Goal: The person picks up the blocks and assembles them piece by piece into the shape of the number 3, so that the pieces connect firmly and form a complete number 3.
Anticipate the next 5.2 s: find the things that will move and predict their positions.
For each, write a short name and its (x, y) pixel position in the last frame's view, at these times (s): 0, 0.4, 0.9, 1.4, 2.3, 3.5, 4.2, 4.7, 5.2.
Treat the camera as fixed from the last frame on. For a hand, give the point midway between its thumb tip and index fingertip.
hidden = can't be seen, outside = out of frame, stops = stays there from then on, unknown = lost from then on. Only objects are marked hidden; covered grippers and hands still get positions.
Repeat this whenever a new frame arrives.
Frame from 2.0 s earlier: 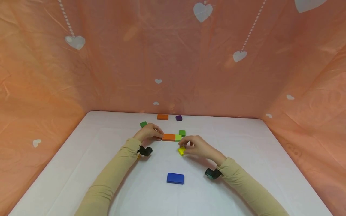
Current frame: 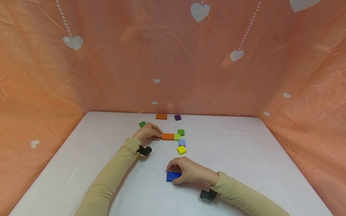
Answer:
blue rectangular block: (174, 177) (175, 172) (172, 156) stops
right hand: (167, 177) (167, 172) (165, 157) (164, 155) (170, 155) (171, 155) (174, 154) stops

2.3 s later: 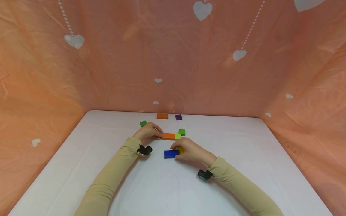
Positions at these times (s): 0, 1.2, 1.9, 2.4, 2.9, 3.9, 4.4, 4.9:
left hand: (161, 135) (161, 135) (161, 135) (161, 134) (161, 135) (157, 131) (143, 137) (139, 143)

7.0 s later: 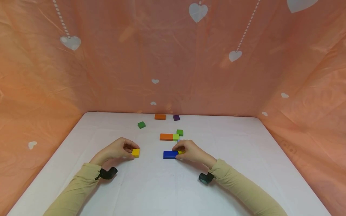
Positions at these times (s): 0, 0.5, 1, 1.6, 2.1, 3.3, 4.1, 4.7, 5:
golden yellow square block: (136, 153) (146, 152) (155, 153) (158, 154) stops
left hand: (135, 154) (145, 153) (155, 154) (157, 154) (158, 155) (159, 155) (155, 150) stops

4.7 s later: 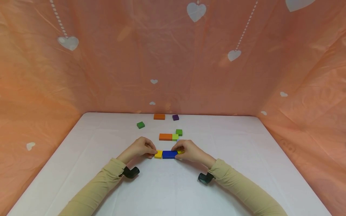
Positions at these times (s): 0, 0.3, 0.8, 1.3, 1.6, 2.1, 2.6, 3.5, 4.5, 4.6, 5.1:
dark purple square block: (176, 118) (176, 118) (176, 118) (176, 118) (176, 118) (176, 118) (176, 118) (176, 118) (177, 123) stops
right hand: (171, 154) (171, 154) (175, 137) (180, 120) (179, 119) (178, 118) (175, 117) (173, 118) (175, 122) (175, 123) (175, 125)

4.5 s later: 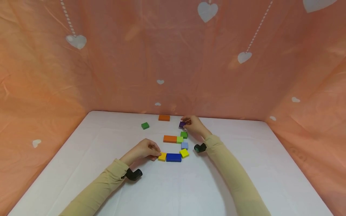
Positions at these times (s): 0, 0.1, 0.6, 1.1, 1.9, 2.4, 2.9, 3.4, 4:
right hand: (180, 124) (180, 125) (180, 127) (180, 127) (173, 118) (164, 119) stops

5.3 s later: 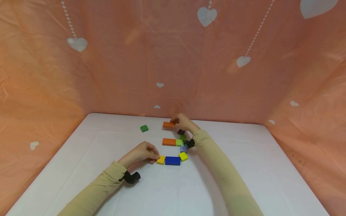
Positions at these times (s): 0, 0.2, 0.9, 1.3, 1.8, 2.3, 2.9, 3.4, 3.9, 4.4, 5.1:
left hand: (157, 157) (157, 157) (157, 158) (157, 157) (157, 157) (157, 157) (157, 157) (157, 157) (157, 157) (157, 157) (142, 133)

